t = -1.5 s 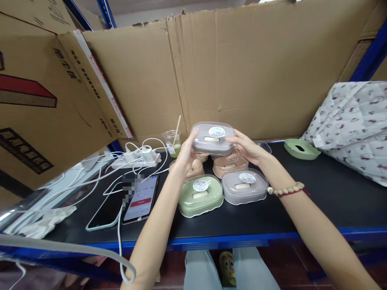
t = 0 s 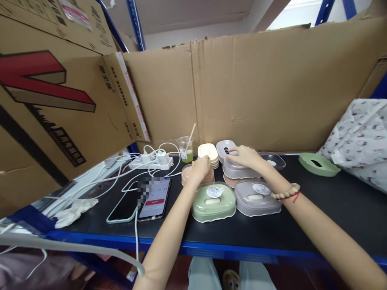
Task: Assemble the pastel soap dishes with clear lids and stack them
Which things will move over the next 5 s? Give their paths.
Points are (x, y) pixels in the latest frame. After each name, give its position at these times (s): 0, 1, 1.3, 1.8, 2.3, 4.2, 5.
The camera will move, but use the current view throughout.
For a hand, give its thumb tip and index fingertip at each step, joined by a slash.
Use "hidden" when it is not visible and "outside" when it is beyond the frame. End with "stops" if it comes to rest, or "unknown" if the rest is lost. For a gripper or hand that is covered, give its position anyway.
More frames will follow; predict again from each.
lilac slotted soap dish shell: (227, 150) (225, 129) (222, 127) (217, 135) (225, 141) (212, 145) (214, 150)
cream soap dish insert: (207, 151) (209, 129) (210, 125) (217, 134) (224, 140) (211, 145) (214, 148)
clear lid with round sticker: hidden hidden hidden hidden hidden (250, 154) (254, 147)
left hand: (208, 162)/(210, 161) (217, 146)/(218, 147) (221, 146)/(219, 142) (213, 135)/(210, 135) (221, 140)/(217, 136) (209, 149)/(207, 144) (206, 144)/(208, 145)
right hand: (227, 156)/(227, 152) (216, 133)/(225, 126) (221, 125)/(227, 119) (215, 137)/(226, 113) (226, 119)/(222, 124) (248, 153)/(257, 153) (243, 149)/(248, 136)

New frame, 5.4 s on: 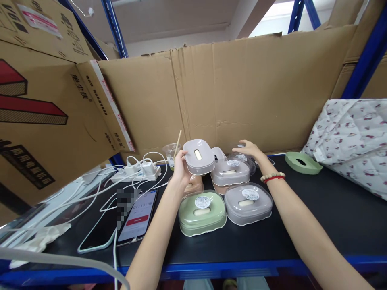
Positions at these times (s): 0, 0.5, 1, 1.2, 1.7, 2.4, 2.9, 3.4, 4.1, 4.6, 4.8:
lilac slotted soap dish shell: (198, 157) (199, 152) (199, 155) (199, 151) (198, 152) (187, 178) stops
cream soap dish insert: (198, 155) (198, 151) (197, 153) (198, 150) (197, 152) (186, 178) stops
clear lid with round sticker: (243, 151) (200, 147) (199, 149) (199, 145) (197, 147) (186, 173) stops
left hand: (190, 152)/(193, 152) (186, 143)/(197, 142) (189, 140)/(194, 140) (189, 140)/(193, 139) (183, 140)/(188, 141) (176, 166)/(172, 171) (179, 161)/(171, 169) unknown
right hand: (231, 153)/(236, 144) (198, 154)/(193, 136) (201, 160)/(189, 138) (199, 149)/(197, 129) (201, 152)/(198, 137) (191, 184)/(185, 168) (193, 187)/(186, 165) (194, 185)/(184, 166) (191, 181)/(182, 164) (196, 183)/(186, 166) (196, 183)/(185, 167)

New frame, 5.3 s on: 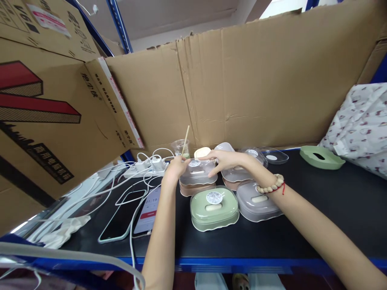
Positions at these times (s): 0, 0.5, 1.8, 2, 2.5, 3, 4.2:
lilac slotted soap dish shell: (198, 172) (199, 172) (194, 172) (193, 170) (193, 168) (197, 146) (200, 144)
cream soap dish insert: (198, 172) hidden hidden hidden hidden (195, 145) (200, 144)
clear lid with round sticker: (197, 167) (199, 167) (193, 167) (193, 165) (193, 163) (197, 138) (200, 140)
left hand: (187, 160)/(187, 162) (194, 155)/(197, 158) (177, 143)/(185, 143) (170, 142)/(179, 142) (166, 139)/(161, 138) (175, 131)/(197, 129) (182, 132)/(192, 131)
right hand: (207, 179)/(195, 162) (206, 177)/(192, 163) (199, 186)/(188, 158) (200, 185)/(190, 158) (195, 182)/(191, 153) (191, 153)/(195, 125) (200, 135)/(201, 133)

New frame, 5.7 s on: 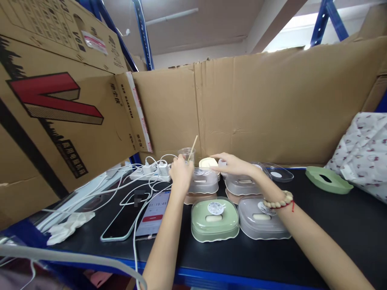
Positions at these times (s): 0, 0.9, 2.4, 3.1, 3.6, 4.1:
cream soap dish insert: (208, 163) (213, 164) (205, 154) (202, 153) (200, 157) (208, 154)
lilac slotted soap dish shell: (225, 164) hidden (229, 163) (226, 163) (223, 138) (209, 153)
left hand: (188, 162)/(186, 159) (196, 152)/(199, 153) (197, 153)/(200, 152) (198, 154)/(198, 153) (193, 150)/(194, 150) (194, 142)/(201, 143)
right hand: (210, 171)/(206, 161) (211, 164)/(211, 157) (232, 166)/(234, 164) (232, 163)/(235, 168) (232, 143)/(229, 148) (219, 153)/(219, 155)

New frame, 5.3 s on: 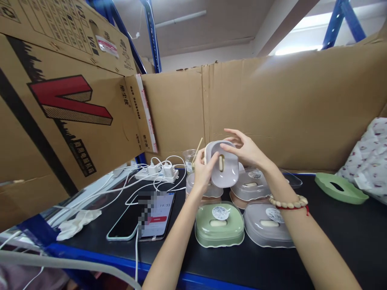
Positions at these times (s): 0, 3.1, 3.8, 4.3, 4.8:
cream soap dish insert: (221, 164) (207, 151) hidden hidden hidden
lilac slotted soap dish shell: (222, 164) (208, 151) (217, 156) (218, 156) (230, 165)
clear lid with round sticker: hidden (207, 146) (216, 153) (217, 155) (229, 165)
right hand: (220, 145)/(221, 131) (207, 162)/(200, 145) (215, 141)/(213, 144) (216, 146)/(216, 149) (222, 155)/(218, 147)

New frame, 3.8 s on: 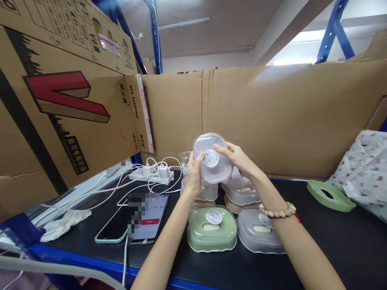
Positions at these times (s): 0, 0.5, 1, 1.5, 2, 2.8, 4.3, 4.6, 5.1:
lilac slotted soap dish shell: (213, 160) (214, 160) (225, 169) (217, 156) (220, 154) (226, 160) (212, 212) (213, 212) (217, 214)
clear lid with round sticker: (212, 157) (213, 158) (224, 169) (216, 156) (219, 154) (225, 160) (212, 205) (213, 205) (217, 206)
left hand: (204, 150)/(204, 150) (206, 151)/(207, 150) (207, 150)/(211, 152) (199, 147)/(203, 147) (196, 146)/(207, 147) (209, 150)/(211, 149) (189, 156)/(194, 164) (194, 159)/(199, 166) (201, 167)/(202, 170)
right hand: (211, 145)/(209, 148) (212, 150)/(212, 153) (217, 159)/(214, 151) (222, 143)/(218, 142) (223, 142)/(221, 141) (228, 140)/(225, 146) (218, 230)/(200, 192) (224, 241)/(203, 195) (233, 237)/(219, 199)

